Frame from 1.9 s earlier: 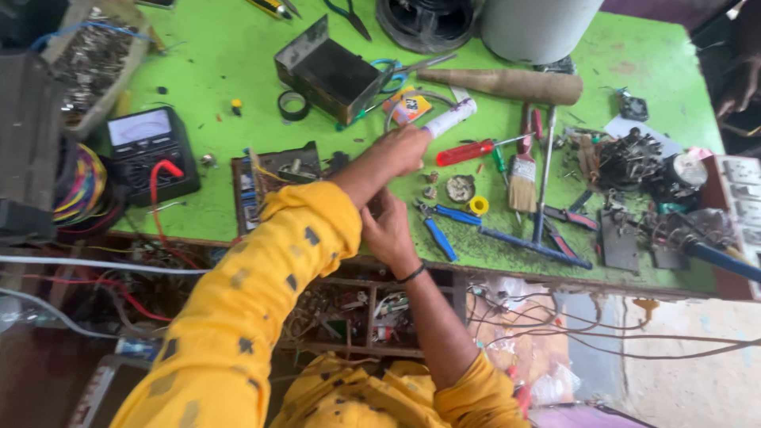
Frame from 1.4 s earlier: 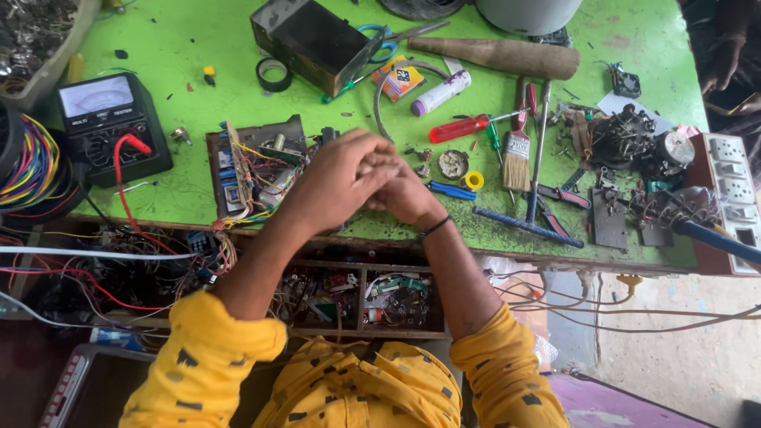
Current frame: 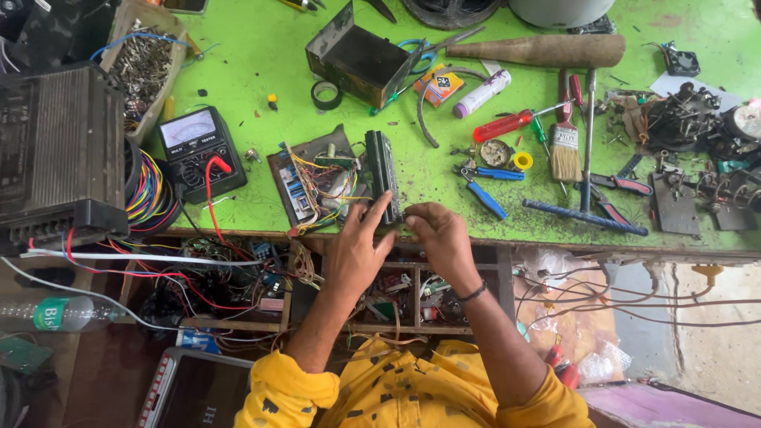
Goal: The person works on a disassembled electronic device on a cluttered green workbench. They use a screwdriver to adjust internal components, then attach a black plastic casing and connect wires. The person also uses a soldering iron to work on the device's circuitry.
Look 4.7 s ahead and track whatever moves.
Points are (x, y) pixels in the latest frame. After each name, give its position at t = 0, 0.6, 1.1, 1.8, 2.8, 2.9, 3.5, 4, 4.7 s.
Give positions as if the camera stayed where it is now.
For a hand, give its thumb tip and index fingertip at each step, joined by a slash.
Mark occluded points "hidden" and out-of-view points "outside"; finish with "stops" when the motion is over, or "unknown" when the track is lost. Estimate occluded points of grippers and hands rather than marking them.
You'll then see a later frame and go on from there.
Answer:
black plastic front panel: (382, 176) (388, 184) (388, 186) (386, 188) (387, 189) (388, 190) (391, 181) stops
small black knob: (403, 219) (422, 232) (400, 231) (400, 229) (401, 232) (402, 232) hidden hidden hidden
left hand: (393, 234)/(385, 191) (393, 235)/(387, 191) (396, 245)/(391, 200) (399, 245)/(391, 199) (398, 247)/(392, 201) (399, 248)/(392, 203) (404, 223)/(380, 167) stops
right hand: (411, 220)/(407, 212) (428, 231)/(423, 226) (409, 233)/(407, 225) (410, 234)/(406, 226) (406, 237)/(407, 229) (412, 235)/(413, 223) (451, 171)/(448, 167) (436, 218)/(434, 213) (416, 212)/(413, 204)

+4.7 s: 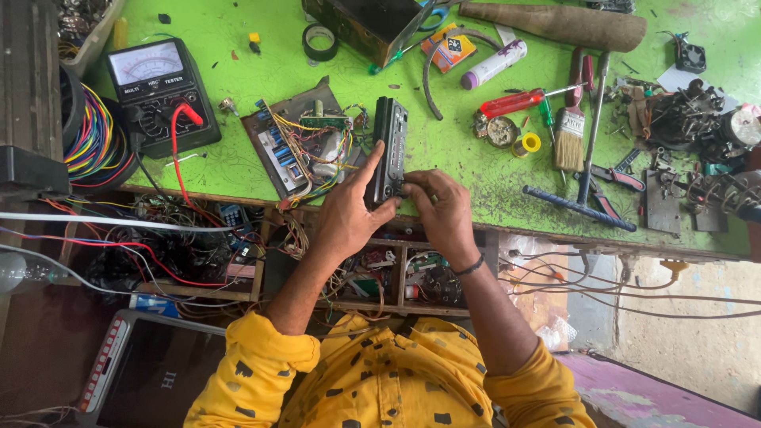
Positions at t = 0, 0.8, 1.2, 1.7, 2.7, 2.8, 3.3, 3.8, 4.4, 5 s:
small black knob: (256, 48) (256, 48) (256, 48) (256, 48) hidden hidden hidden (417, 208) (411, 230) (425, 206)
left hand: (397, 204)/(378, 137) (404, 213)/(381, 138) (406, 212)/(390, 136) (405, 206)/(385, 134) (269, 38)/(235, 33) (265, 41)/(235, 29) (241, 28)/(227, 22) (413, 213)/(410, 198) (407, 236)/(411, 217) (397, 223)/(391, 193)
right hand: (409, 188)/(406, 179) (411, 190)/(407, 181) (416, 189)/(412, 181) (411, 184)/(412, 178) (425, 164)/(424, 162) (423, 164)/(423, 163) (424, 163)/(426, 156) (426, 211)/(421, 199) (422, 227)/(416, 217) (422, 211)/(422, 201)

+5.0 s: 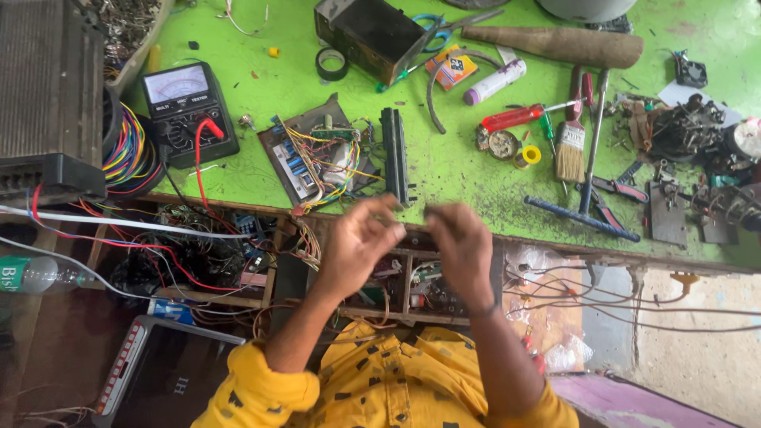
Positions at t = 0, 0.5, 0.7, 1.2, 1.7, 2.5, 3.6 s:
black plastic front panel: (395, 158) (394, 158) (394, 159) (396, 159) (395, 159) (397, 158) (412, 148)
small black knob: (428, 214) (444, 191) (449, 199) (420, 196) (411, 197) (412, 197) hidden
left hand: (401, 230)/(396, 202) (402, 213)/(391, 174) (401, 213)/(390, 175) (400, 214)/(391, 173) (399, 214)/(392, 173) (400, 215)/(394, 173) (418, 202)/(416, 160)
right hand: (427, 220)/(427, 211) (446, 197)/(444, 183) (456, 206)/(453, 192) (429, 202)/(425, 190) (419, 205)/(415, 193) (420, 202)/(415, 188) (445, 191)/(444, 183)

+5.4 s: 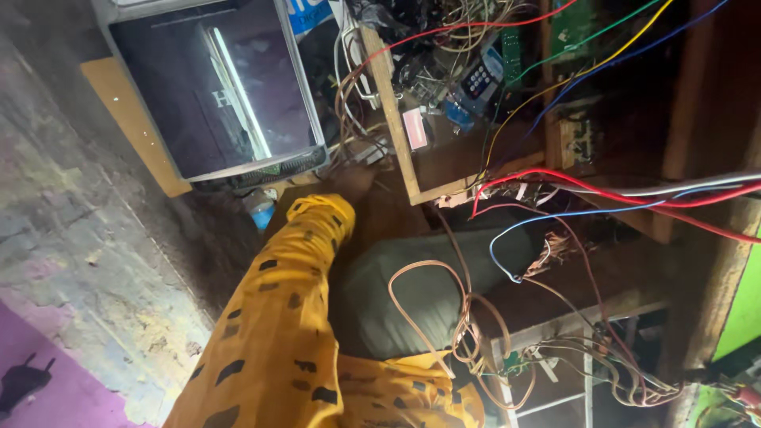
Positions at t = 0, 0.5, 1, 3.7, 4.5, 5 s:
left hand: (372, 188)/(370, 178) (357, 171)/(354, 159) (412, 186)/(409, 177) (366, 196)/(350, 217) unknown

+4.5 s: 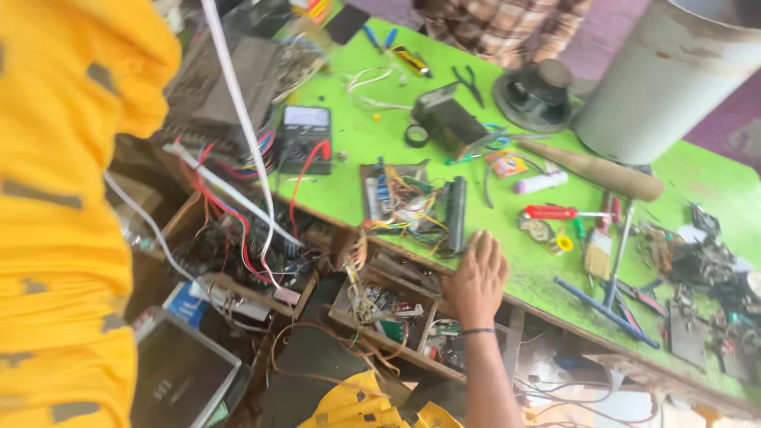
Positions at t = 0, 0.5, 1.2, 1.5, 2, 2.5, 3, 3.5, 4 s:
black plastic front panel: (457, 215) (457, 215) (457, 215) (457, 215) (461, 213) (477, 239) (481, 236) (477, 208) (481, 219)
circuit board assembly with coloured wires: (398, 200) (398, 200) (398, 200) (398, 200) (406, 198) (424, 216) stops
right hand: (444, 276)/(481, 230) (444, 275)/(474, 231) (438, 277)/(474, 232) (436, 277)/(476, 234) (443, 257)/(473, 225) (464, 280)/(495, 236) (476, 246)/(494, 230) (480, 230)/(495, 211) (463, 246)/(496, 209)

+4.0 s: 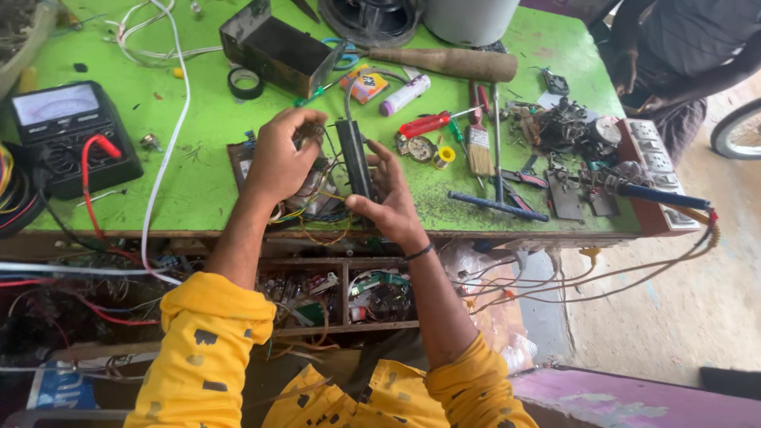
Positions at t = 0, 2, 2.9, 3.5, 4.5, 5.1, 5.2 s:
black plastic front panel: (354, 163) (328, 160) (351, 161) (357, 162) (346, 195) (333, 203) (329, 199)
right hand: (349, 198)/(369, 142) (333, 208)/(336, 162) (374, 180)/(366, 153) (384, 170)/(366, 148) (357, 136)/(357, 132) (340, 154)/(340, 145) (326, 174)/(337, 146)

